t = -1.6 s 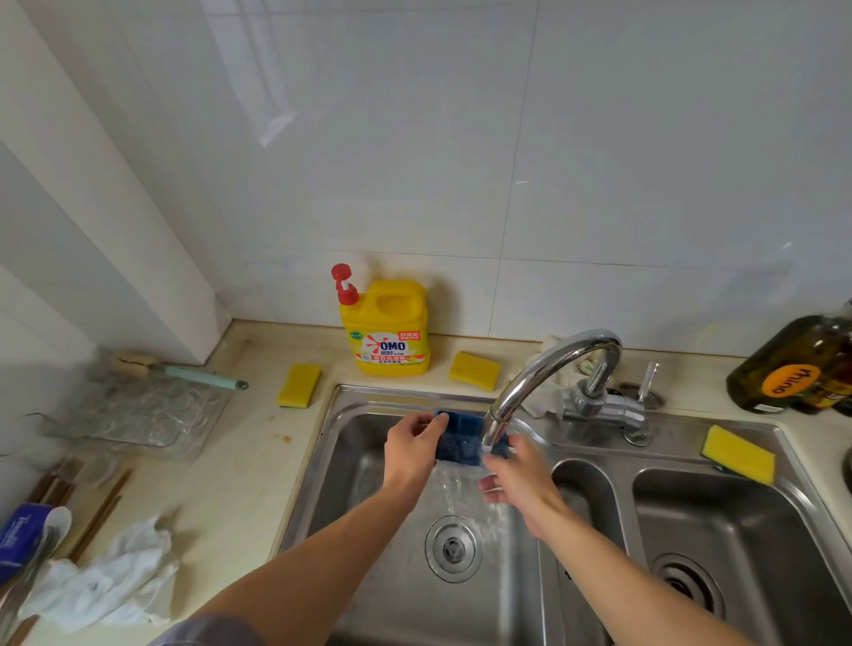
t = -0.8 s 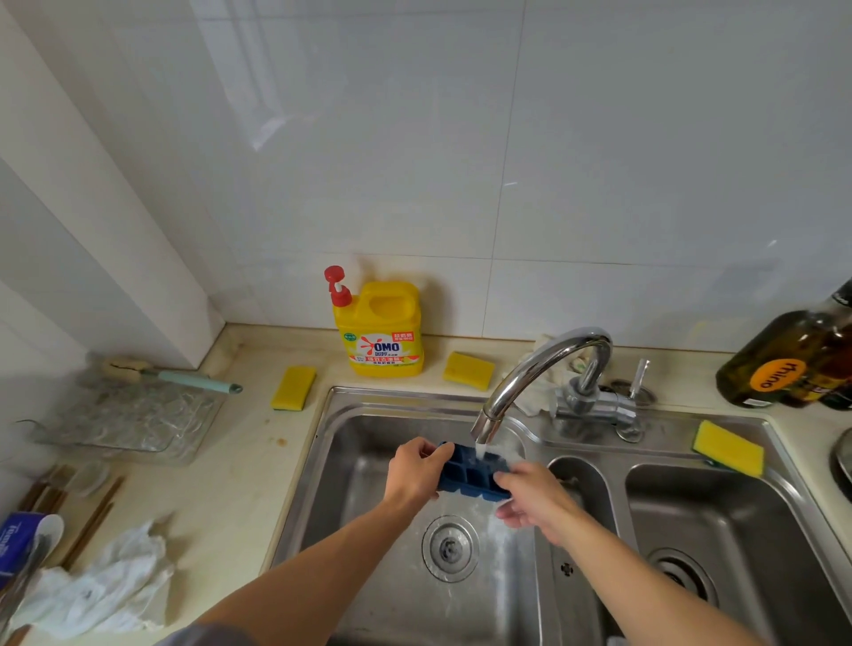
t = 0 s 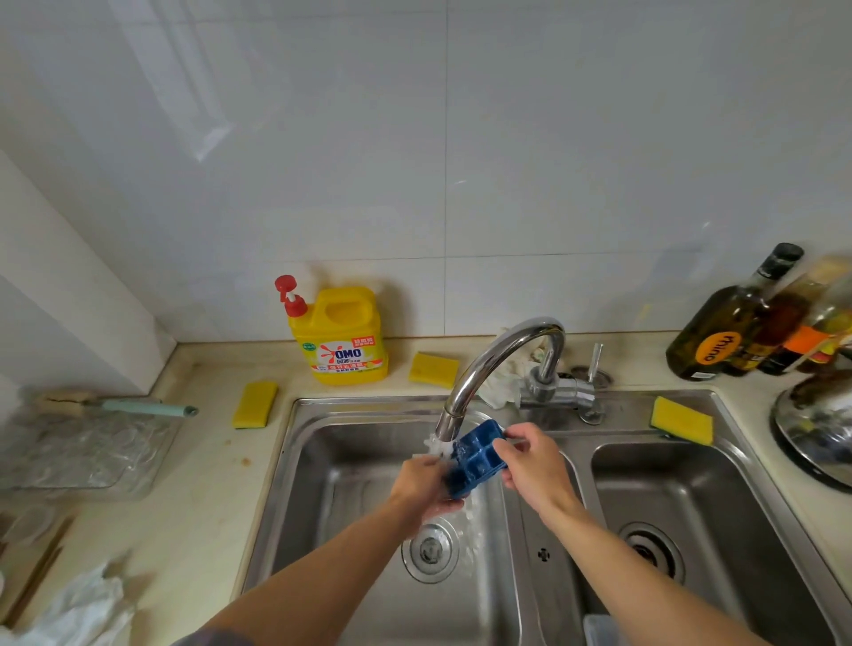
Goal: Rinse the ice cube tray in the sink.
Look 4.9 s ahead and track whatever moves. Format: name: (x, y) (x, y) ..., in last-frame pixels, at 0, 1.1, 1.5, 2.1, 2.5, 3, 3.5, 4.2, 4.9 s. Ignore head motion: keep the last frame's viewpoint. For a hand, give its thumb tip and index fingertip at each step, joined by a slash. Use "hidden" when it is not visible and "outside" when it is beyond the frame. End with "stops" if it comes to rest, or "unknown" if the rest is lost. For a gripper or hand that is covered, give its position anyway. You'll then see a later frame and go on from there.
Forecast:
blue ice cube tray: (475, 458) (444, 451) (451, 443) (452, 432) (422, 445) (482, 468) (464, 461) (459, 470) (537, 473)
left hand: (451, 467)/(461, 470) (415, 423)/(416, 438) (423, 447)/(439, 450) (417, 420)/(428, 436) (399, 417)/(398, 427) (448, 454)/(463, 470) (429, 434)/(439, 452) (423, 438)/(442, 459) (461, 506)/(454, 511)
right hand: (496, 442)/(499, 434) (471, 465)/(465, 457) (481, 432)/(484, 419) (485, 436)/(481, 432) (455, 468)/(445, 463) (506, 431)/(499, 452) (488, 437)/(479, 457) (480, 442)/(465, 484) (533, 483)/(540, 486)

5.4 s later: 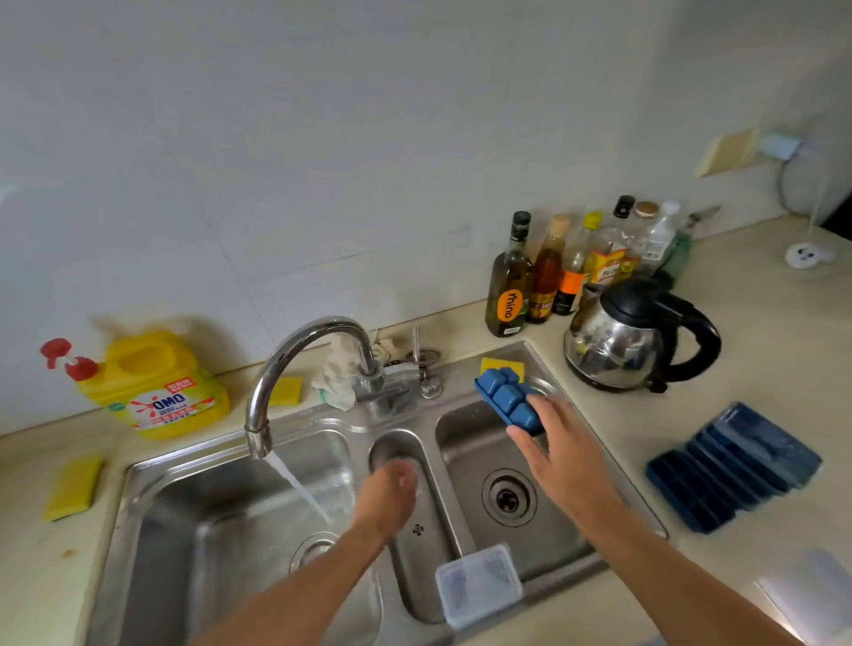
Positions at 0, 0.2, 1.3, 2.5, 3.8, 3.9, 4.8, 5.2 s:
blue ice cube tray: (509, 401) (551, 454) (589, 425) (684, 489) hidden hidden hidden hidden
blue ice cube tray: (764, 449) (764, 449) (764, 449) (749, 441) (404, 476) (387, 484) (301, 474) (289, 472)
clear plastic tray lid: (767, 444) (767, 444) (767, 444) (754, 436) (394, 476) (379, 484) (290, 471) (276, 471)
left hand: (407, 477)/(416, 486) (463, 472)/(467, 476) (546, 423)/(553, 422) (660, 464)/(649, 454) (358, 460)/(395, 468) (343, 468)/(383, 476) (296, 472)/(312, 479) (294, 450)/(298, 464)
right hand: (512, 428)/(526, 400) (556, 481)/(560, 448) (622, 403)/(602, 427) (753, 464)/(748, 411) (410, 503)/(401, 454) (392, 516)/(384, 462) (276, 490)/(293, 470) (263, 481)/(284, 468)

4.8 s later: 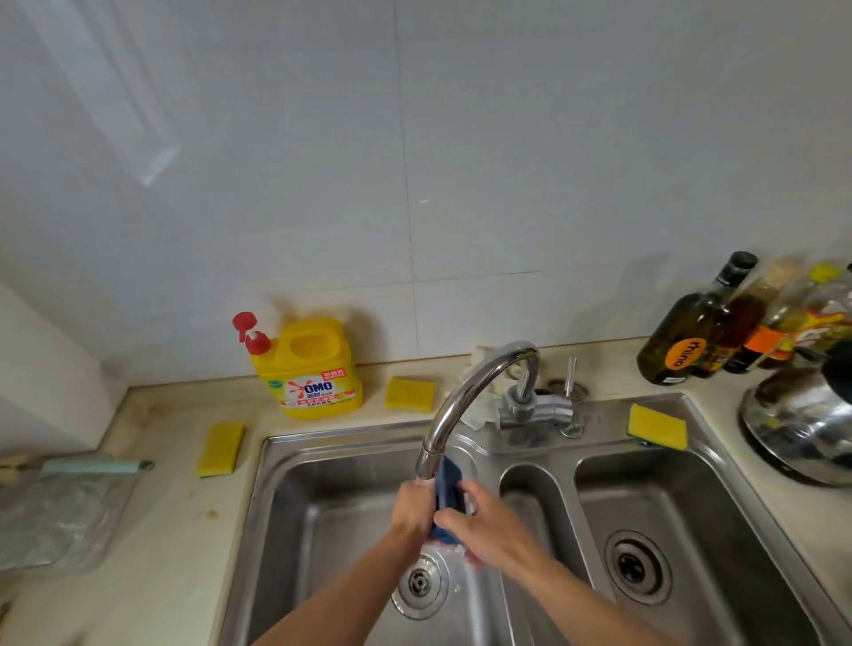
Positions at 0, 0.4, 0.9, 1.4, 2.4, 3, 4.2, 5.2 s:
clear plastic tray lid: (443, 495) (433, 495) (437, 496) (442, 496) (508, 480) (580, 598) outside outside
left hand: (436, 492)/(450, 502) (441, 469)/(441, 485) (438, 471)/(445, 493) (440, 468)/(441, 494) (414, 481)/(429, 495) (412, 448)/(438, 469) (429, 473)/(440, 482) (429, 490)/(440, 490)
right hand: (435, 516)/(443, 493) (424, 503)/(435, 489) (432, 501)/(437, 487) (431, 502)/(442, 488) (504, 522)/(511, 498) (632, 639)/(597, 572) (564, 588)/(563, 515) (468, 478)/(460, 478)

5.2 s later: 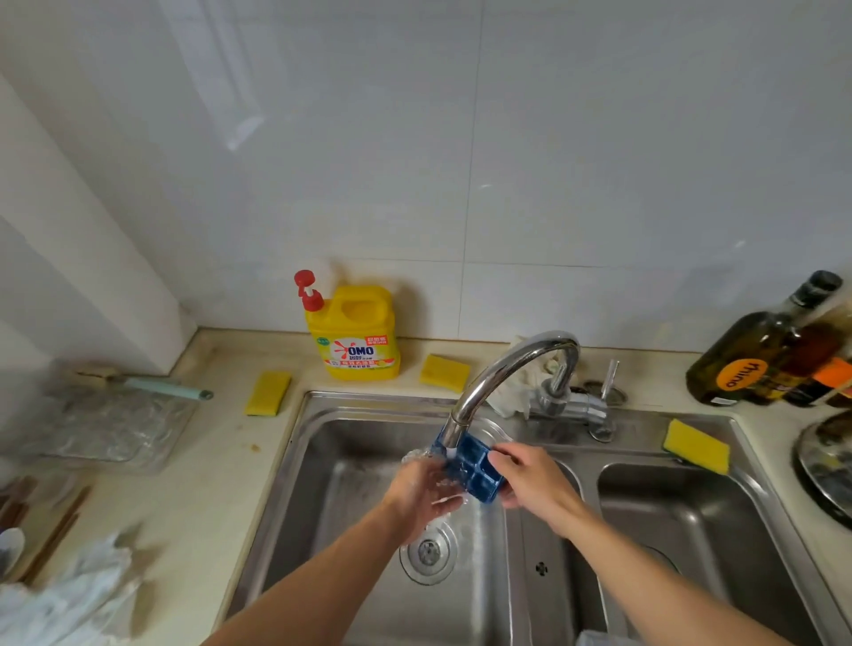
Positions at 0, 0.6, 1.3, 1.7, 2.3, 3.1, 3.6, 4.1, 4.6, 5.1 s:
blue ice cube tray: (470, 465) (448, 442) (438, 428) (446, 434) (466, 441) (469, 446) (476, 451) (474, 465) (459, 469) (442, 452)
left hand: (450, 461)/(461, 464) (421, 420)/(426, 424) (412, 422)/(416, 423) (420, 433)/(425, 433) (447, 466)/(457, 462) (449, 479)/(456, 460) (455, 461)/(461, 463) (445, 473)/(457, 476) (427, 460)/(432, 470) (419, 444)/(420, 423)
right hand: (490, 455)/(482, 455) (462, 470)/(460, 457) (463, 447)/(458, 439) (469, 446)/(469, 438) (482, 428)/(481, 416) (491, 426)/(484, 425) (500, 427)/(492, 430) (498, 436)/(493, 461) (484, 453)/(481, 474) (470, 461)/(463, 455)

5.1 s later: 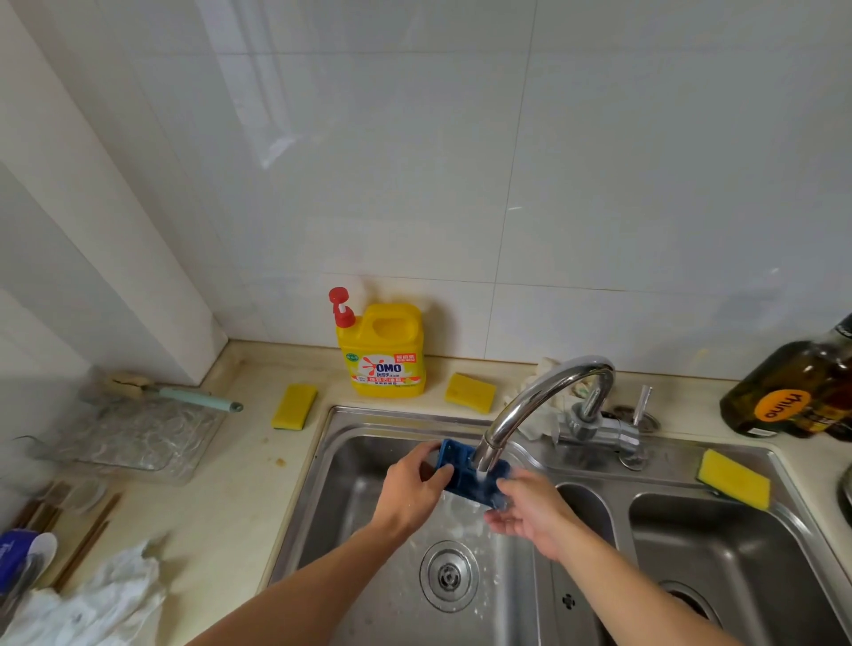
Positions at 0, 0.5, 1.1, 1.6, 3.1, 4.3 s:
blue ice cube tray: (471, 474) (483, 470) (477, 465) (461, 453) (493, 494) (503, 488)
left hand: (449, 466)/(449, 444) (457, 466)/(455, 441) (448, 461)/(446, 438) (433, 447)/(431, 427) (458, 477)/(470, 492) (476, 493)/(490, 486)
right hand: (499, 485)/(492, 478) (507, 479)/(500, 470) (505, 478)/(499, 464) (487, 484)/(478, 466) (519, 478)/(512, 483) (523, 463)/(518, 466)

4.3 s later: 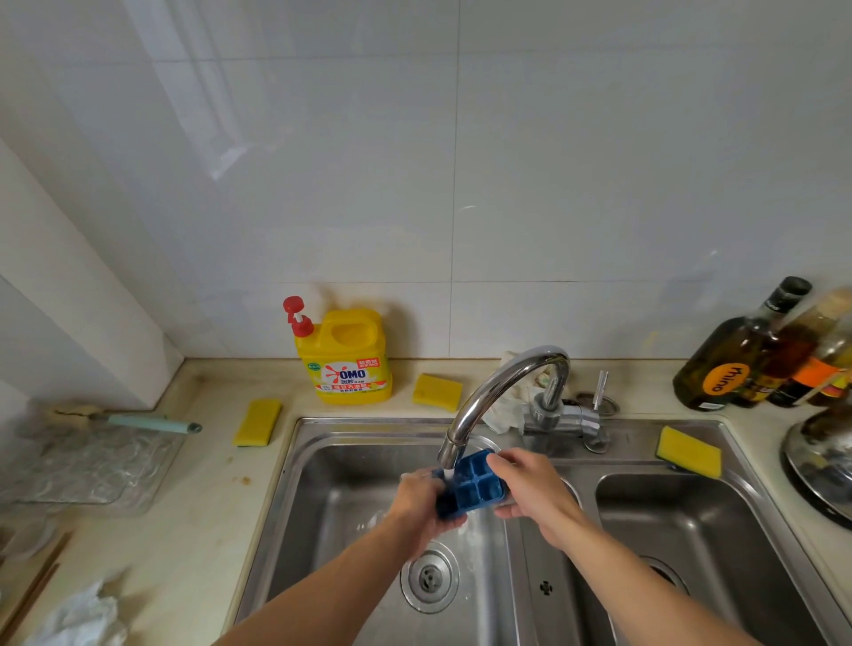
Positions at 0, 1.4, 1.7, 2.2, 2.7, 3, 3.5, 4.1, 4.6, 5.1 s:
blue ice cube tray: (471, 484) (438, 473) (436, 477) (461, 488) (460, 500) (478, 524) (550, 503) (653, 542) (686, 584) outside
left hand: (446, 492)/(459, 483) (404, 444)/(416, 455) (409, 444)/(411, 461) (440, 470)/(454, 493) (430, 471)/(442, 481) (444, 498)/(459, 509) (493, 553)/(496, 566) (543, 545)/(544, 554) (585, 563)/(573, 543) (774, 628)/(787, 615)
right hand: (488, 457)/(484, 461) (462, 476)/(456, 467) (453, 484)/(449, 485) (479, 478)/(479, 464) (489, 472)/(481, 510) (496, 501)/(490, 529) (562, 529)/(559, 479) (655, 569)/(657, 518) (692, 609)/(695, 562) outside

